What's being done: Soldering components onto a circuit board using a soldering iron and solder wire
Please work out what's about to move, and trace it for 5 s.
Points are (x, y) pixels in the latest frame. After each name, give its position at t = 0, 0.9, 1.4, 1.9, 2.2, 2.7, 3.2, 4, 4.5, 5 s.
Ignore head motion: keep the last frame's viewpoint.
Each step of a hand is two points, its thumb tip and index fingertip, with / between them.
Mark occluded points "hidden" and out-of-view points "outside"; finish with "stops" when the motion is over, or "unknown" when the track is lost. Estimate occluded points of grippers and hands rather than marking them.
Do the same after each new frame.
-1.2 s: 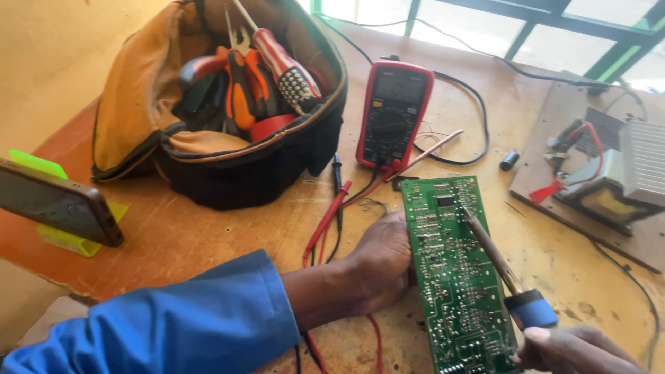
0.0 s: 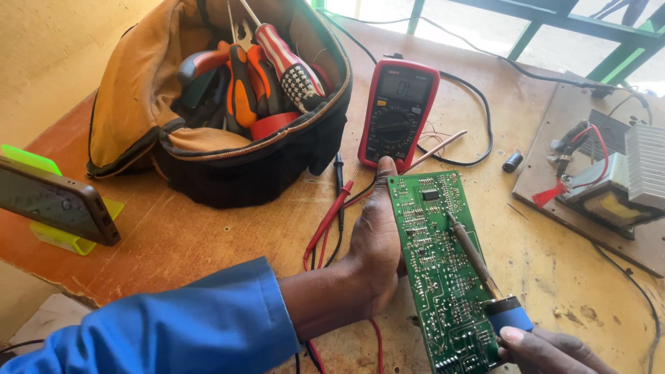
green circuit board: (444, 273) (445, 262) (441, 260) (435, 255) (436, 256) (441, 256) (444, 262) (443, 262) (443, 270) (444, 270)
blue-handled soldering iron: (500, 301) (498, 299) (497, 294) (496, 293) (497, 297) (503, 296) (500, 289) (494, 285) (491, 286) (490, 289)
left hand: (382, 159)/(422, 198) (392, 166)/(450, 180) (388, 162)/(459, 182) (406, 192)/(443, 201) (422, 217)/(447, 220) (420, 214)/(430, 214) (432, 226)/(429, 221) (423, 215)/(420, 221) (417, 220)/(419, 230) (425, 216)/(434, 219)
right hand: (522, 349)/(529, 334) outside/(502, 332) outside/(509, 326) outside/(505, 322) outside/(508, 339) (531, 363)/(517, 335) outside/(512, 322) outside/(506, 314) (504, 319)/(493, 287) (489, 332)/(495, 286)

